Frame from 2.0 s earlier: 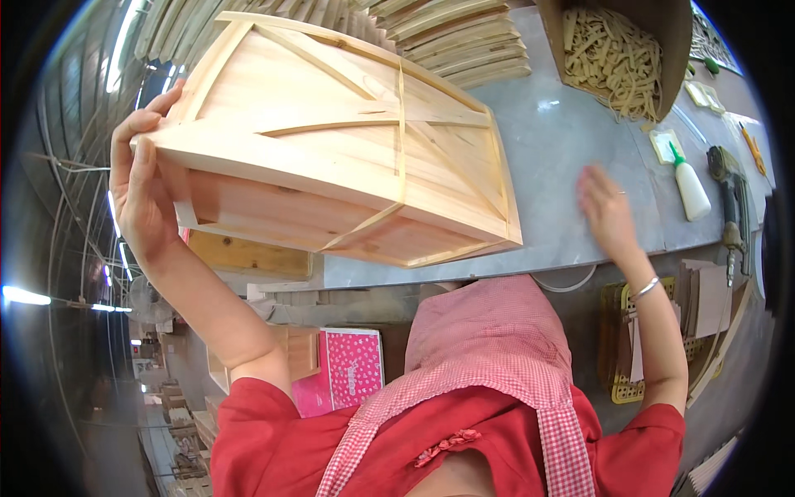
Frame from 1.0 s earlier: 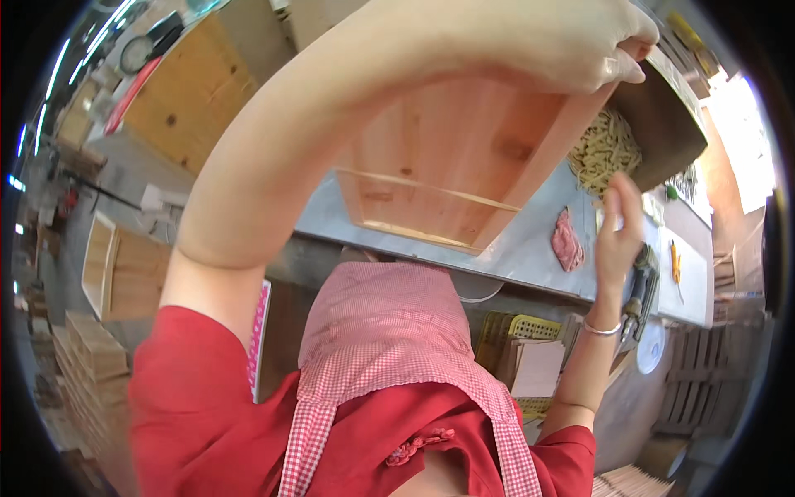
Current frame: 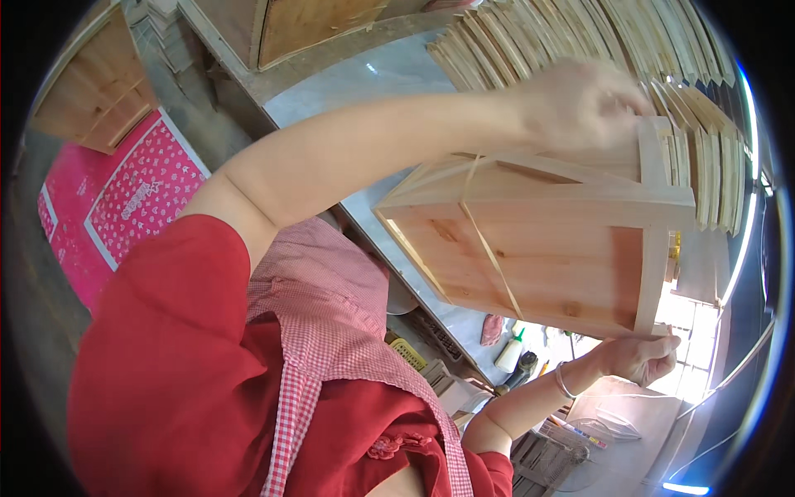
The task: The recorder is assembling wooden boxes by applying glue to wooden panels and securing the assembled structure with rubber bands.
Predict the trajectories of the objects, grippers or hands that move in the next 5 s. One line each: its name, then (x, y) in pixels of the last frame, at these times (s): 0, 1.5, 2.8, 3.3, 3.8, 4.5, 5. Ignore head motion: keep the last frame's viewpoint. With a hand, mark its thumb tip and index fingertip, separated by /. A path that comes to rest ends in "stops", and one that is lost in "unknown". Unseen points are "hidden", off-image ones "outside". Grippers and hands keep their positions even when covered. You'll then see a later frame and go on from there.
tapered wooden box: (540, 236) (575, 259) (630, 226) (577, 204) (599, 178) (499, 167) (423, 208)
tan rubber band: (415, 257) (456, 307) hidden hidden hidden hidden (476, 310)
left hand: (622, 125)/(619, 116) (655, 194)/(675, 178) (640, 111)/(635, 124) (648, 82)/(632, 88) (621, 86)/(611, 92) (498, 28)/(492, 49) (461, 54)/(454, 63)
right hand: (675, 339)/(663, 334) (667, 321)/(655, 325) (639, 340)/(640, 331) (645, 250)/(636, 245) (678, 238)/(662, 223) (550, 59)/(537, 77) (593, 235)/(589, 229)

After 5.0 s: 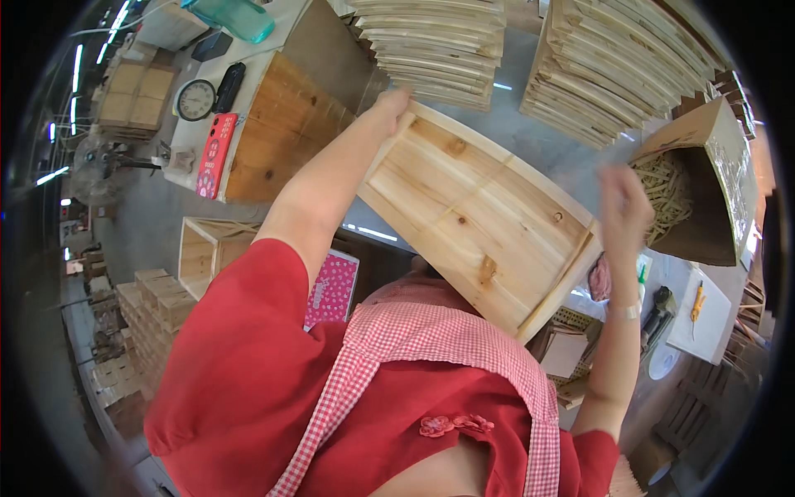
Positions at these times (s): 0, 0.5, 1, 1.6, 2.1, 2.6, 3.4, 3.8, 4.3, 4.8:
tan rubber band: (559, 281) (539, 274) (541, 280) (545, 281) (545, 282) (578, 255) (572, 282) (571, 290) (563, 307) (558, 314)
left hand: (413, 90)/(418, 99) (394, 96)/(402, 108) (397, 99)/(406, 108) (397, 97)/(405, 105) (399, 92)/(405, 102) (419, 89)/(422, 100) (585, 235)/(584, 216) (584, 237)/(584, 217) (585, 232)/(588, 208) (587, 240)/(588, 214)
right hand: (604, 183)/(601, 176) (522, 247)/(523, 249) (476, 217)/(475, 220) (475, 216)/(472, 219) (554, 265)/(543, 267) (569, 268)/(594, 268) (609, 238)/(609, 243) (615, 238)/(614, 240) (566, 312)/(561, 304) (554, 323)/(551, 314)

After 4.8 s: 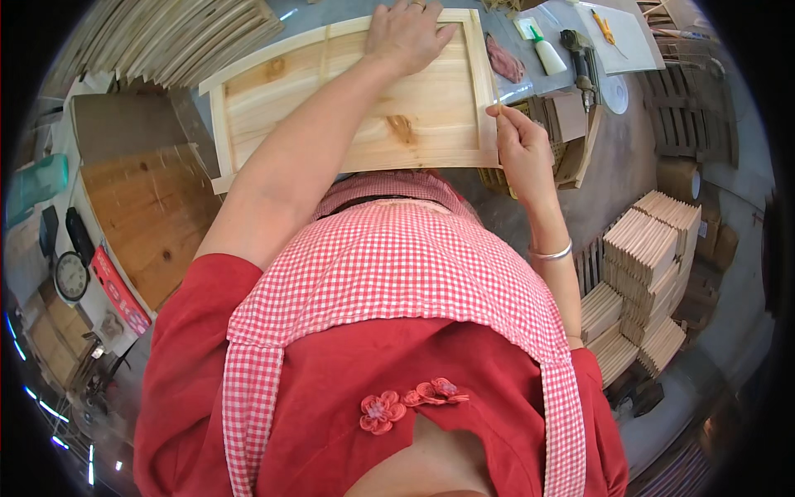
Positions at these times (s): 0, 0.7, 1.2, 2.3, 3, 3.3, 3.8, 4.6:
tapered wooden box: (358, 97) (344, 104) (352, 98) (338, 37) (364, 36) (342, 43) (332, 78) (336, 99)
pink rag: (504, 60) (504, 60) (504, 60) (504, 60) (481, 36) (471, 26) (454, 11) (408, 85)
left hand: (456, 29)/(436, 12) (440, 26)/(425, 4) (231, 119)/(233, 121) outside outside outside (144, 20)/(175, 27) (128, 36)/(156, 41)
right hand: (499, 115)/(489, 112) (507, 106)/(502, 96) (480, 87)/(496, 74) outside/(450, 3) outside outside (450, 10)/(447, 5) (420, 87)/(413, 75)

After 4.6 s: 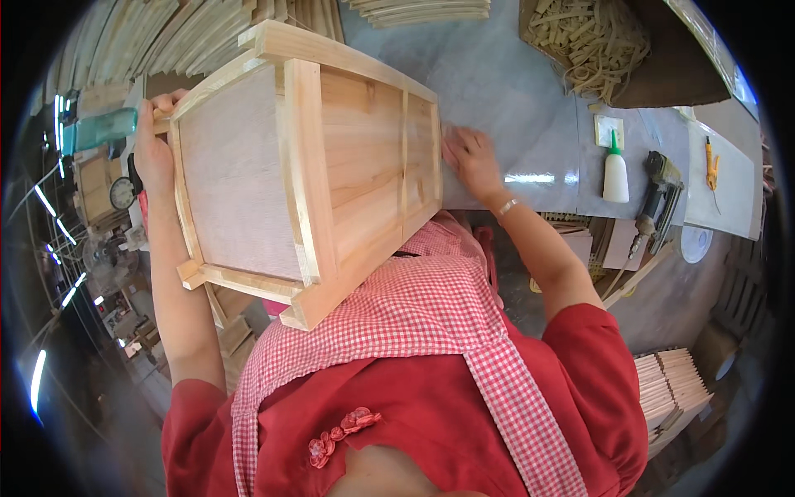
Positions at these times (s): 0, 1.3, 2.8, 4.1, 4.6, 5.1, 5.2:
tapered wooden box: (304, 174) (252, 183) (252, 183) (242, 196) (261, 159) (273, 134) (288, 111)
pink rag: (450, 145) (546, 145) stops
tan rubber band: hidden outside (351, 139) (321, 209) (303, 195) (300, 201) (308, 191)
left hand: (145, 105)/(165, 112) (155, 103)/(135, 74) (225, 266)/(190, 243) (158, 185)/(177, 138) (177, 161)/(192, 127) (188, 158)/(210, 137) (202, 171)/(229, 152)
right hand: (454, 154)/(450, 141) outside (361, 302)/(389, 261) (283, 192)/(281, 93) (300, 133)/(312, 60) (335, 117)/(354, 66) (394, 98)/(405, 72)

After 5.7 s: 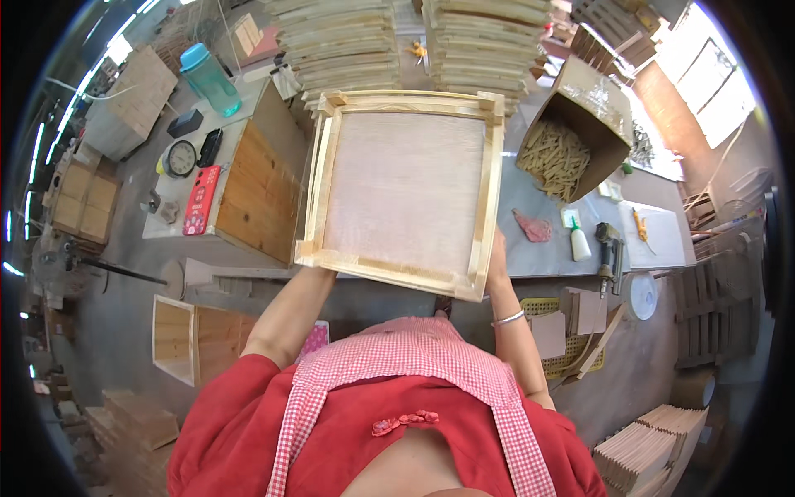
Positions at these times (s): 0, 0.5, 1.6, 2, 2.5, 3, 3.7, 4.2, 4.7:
tapered wooden box: (404, 193) (447, 177) (427, 176) (418, 173) (418, 173) (418, 173) (418, 173) (418, 173) (445, 164)
tan rubber band: (388, 278) (410, 296) (448, 255) (421, 262) (421, 262) (421, 262) (421, 262) hidden hidden
tan rubber band: hidden (461, 21) (424, 201) (354, 195) (359, 190) (328, 158) (380, 145) (373, 144) (469, 210)
left hand: (333, 178)/(367, 180) (318, 126)/(379, 135) (339, 156)/(357, 158) (337, 169)/(343, 166) (327, 152)/(337, 149) (372, 260)/(341, 210) (373, 88)/(370, 89) (367, 71)/(374, 79) (373, 82)/(374, 85)
right hand: (486, 220)/(474, 213) (546, 200)/(513, 176) (492, 156)/(487, 138) (376, 199)/(354, 191) (382, 203)/(363, 191) (384, 196)/(365, 184) (386, 201)/(367, 190) (383, 207)/(364, 195) (490, 90)/(493, 78)

